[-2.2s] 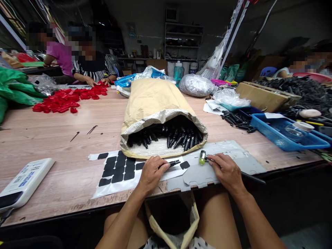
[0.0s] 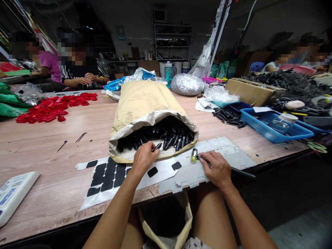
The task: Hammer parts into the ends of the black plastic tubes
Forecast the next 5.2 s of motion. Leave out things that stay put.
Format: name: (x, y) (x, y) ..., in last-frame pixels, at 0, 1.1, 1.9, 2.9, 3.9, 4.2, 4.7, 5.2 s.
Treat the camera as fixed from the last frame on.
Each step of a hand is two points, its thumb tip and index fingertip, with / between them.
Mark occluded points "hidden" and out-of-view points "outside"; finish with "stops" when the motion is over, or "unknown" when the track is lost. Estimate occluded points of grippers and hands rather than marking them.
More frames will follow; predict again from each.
small mallet with yellow tip and black handle: (221, 165) (186, 174) (198, 173) (211, 165) stops
black plastic tube: (156, 147) (161, 168) (161, 168) (162, 169) (162, 169) (163, 169) (176, 225) hidden
left hand: (158, 151)/(157, 151) (162, 172)/(161, 166) (162, 172)/(161, 167) (160, 169)/(162, 170) (160, 172)/(164, 168) (161, 171)/(165, 168) (171, 229)/(178, 228) (169, 224)/(168, 223)
right hand: (203, 159)/(200, 155) (173, 165)/(166, 159) (181, 163)/(176, 157) (165, 171)/(168, 170) (196, 162)/(194, 158) stops

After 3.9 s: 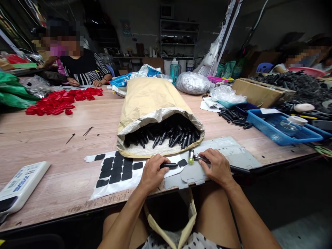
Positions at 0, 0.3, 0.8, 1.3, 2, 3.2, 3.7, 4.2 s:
small mallet with yellow tip and black handle: (217, 164) (217, 164) (218, 164) (217, 164) (218, 164) (195, 175) (201, 176) (215, 163)
black plastic tube: (168, 165) (169, 165) (181, 219) hidden hidden hidden hidden hidden
black plastic tube: (156, 142) (156, 142) (156, 142) (156, 142) (155, 146) (166, 164) stops
left hand: (166, 168)/(170, 164) (167, 167)/(171, 164) (177, 223)/(184, 222) (174, 218)/(172, 217) (155, 148)/(153, 148) (167, 166)/(169, 164) stops
right hand: (201, 160)/(200, 156) (201, 160)/(200, 157) (201, 160)/(200, 157) (201, 160)/(200, 156) (201, 160)/(200, 156) (182, 167)/(173, 158) (186, 165)/(180, 159) (200, 159)/(196, 156)

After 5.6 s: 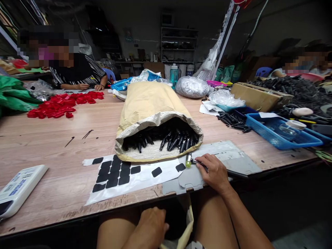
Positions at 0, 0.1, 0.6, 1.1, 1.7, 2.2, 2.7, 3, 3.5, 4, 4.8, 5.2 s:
small mallet with yellow tip and black handle: (215, 168) (214, 168) (216, 168) (214, 167) (193, 180) (200, 179) (221, 163) stops
black plastic tube: (163, 143) (163, 143) (161, 142) (165, 168) (164, 169) (164, 169) (165, 168) (172, 181) hidden hidden hidden hidden
black plastic tube: hidden hidden hidden hidden hidden hidden hidden hidden hidden hidden (143, 152) (165, 166)
left hand: (171, 233)/(170, 226) (176, 228)/(176, 226) (162, 145)/(159, 146) (167, 170)/(166, 167) (167, 172)/(167, 171) (166, 171)/(167, 169) (165, 166)/(166, 171) (172, 182)/(173, 186) unknown
right hand: (199, 164)/(196, 160) (199, 164)/(196, 160) (199, 164)/(196, 160) (199, 162)/(196, 160) (179, 171)/(171, 164) (186, 169)/(178, 162) (207, 160)/(201, 157) stops

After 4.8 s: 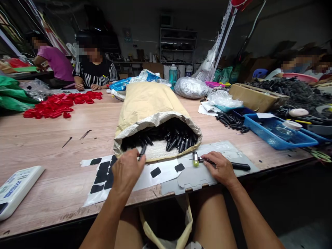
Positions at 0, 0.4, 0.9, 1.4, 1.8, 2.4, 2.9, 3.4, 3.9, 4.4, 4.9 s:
small mallet with yellow tip and black handle: (220, 163) (221, 163) (213, 168) (191, 175) (199, 174) (229, 166) stops
black plastic tube: (142, 152) (164, 166) (163, 168) (161, 168) (162, 168) (165, 167) (166, 168) (168, 169) (167, 169) (166, 167) (164, 168)
left hand: (145, 155)/(141, 158) (165, 169)/(163, 167) (163, 170)/(164, 167) (164, 170)/(163, 167) (163, 170)/(163, 167) (165, 168)/(165, 166) (163, 170)/(165, 169) (164, 170)/(166, 169) (164, 172)/(165, 167) (165, 169)/(166, 165) (161, 169)/(164, 169)
right hand: (206, 161)/(202, 157) (206, 161)/(202, 157) (199, 162)/(192, 156) (178, 168)/(170, 163) (186, 166)/(177, 161) (194, 163)/(191, 156) (171, 172)/(175, 172) (171, 174)/(175, 172) (173, 175)/(173, 169) (169, 171)/(171, 169) (167, 170)/(170, 173)

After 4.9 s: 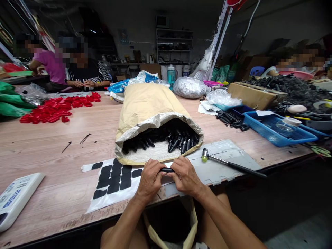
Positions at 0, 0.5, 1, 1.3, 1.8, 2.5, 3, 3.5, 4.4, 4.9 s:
small mallet with yellow tip and black handle: (232, 165) (232, 165) (233, 166) (226, 179) (204, 183) (220, 182) (211, 185) (203, 184) (242, 172) (243, 172)
black plastic tube: (167, 170) (167, 169) (167, 170) (167, 171) (165, 172) (167, 171) (167, 169) (165, 170) (185, 198) hidden
left hand: (164, 171)/(167, 171) (168, 171)/(170, 169) (168, 173)/(171, 169) (168, 174)/(171, 170) (168, 174)/(171, 171) (168, 172)/(169, 169) (168, 172)/(169, 168) (168, 171)/(169, 169) (181, 197)/(185, 200) unknown
right hand: (170, 172)/(173, 175) (196, 165)/(196, 160) (217, 161)/(216, 160) (206, 167)/(203, 160) (187, 172)/(180, 163) (202, 169)/(198, 160) (193, 172)/(188, 163) (188, 172)/(180, 161) (224, 158)/(221, 153) (224, 158)/(222, 152)

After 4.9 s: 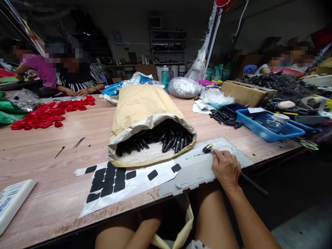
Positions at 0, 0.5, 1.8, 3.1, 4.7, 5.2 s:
small mallet with yellow tip and black handle: (234, 169) (234, 169) (234, 169) (187, 184) (229, 169) (229, 169)
black plastic tube: hidden hidden (152, 151) (158, 171) (161, 169) hidden
right hand: (217, 156)/(215, 150) (217, 156)/(215, 150) (217, 156)/(215, 150) (173, 171)/(165, 163) (211, 156)/(209, 151) (211, 156)/(209, 151)

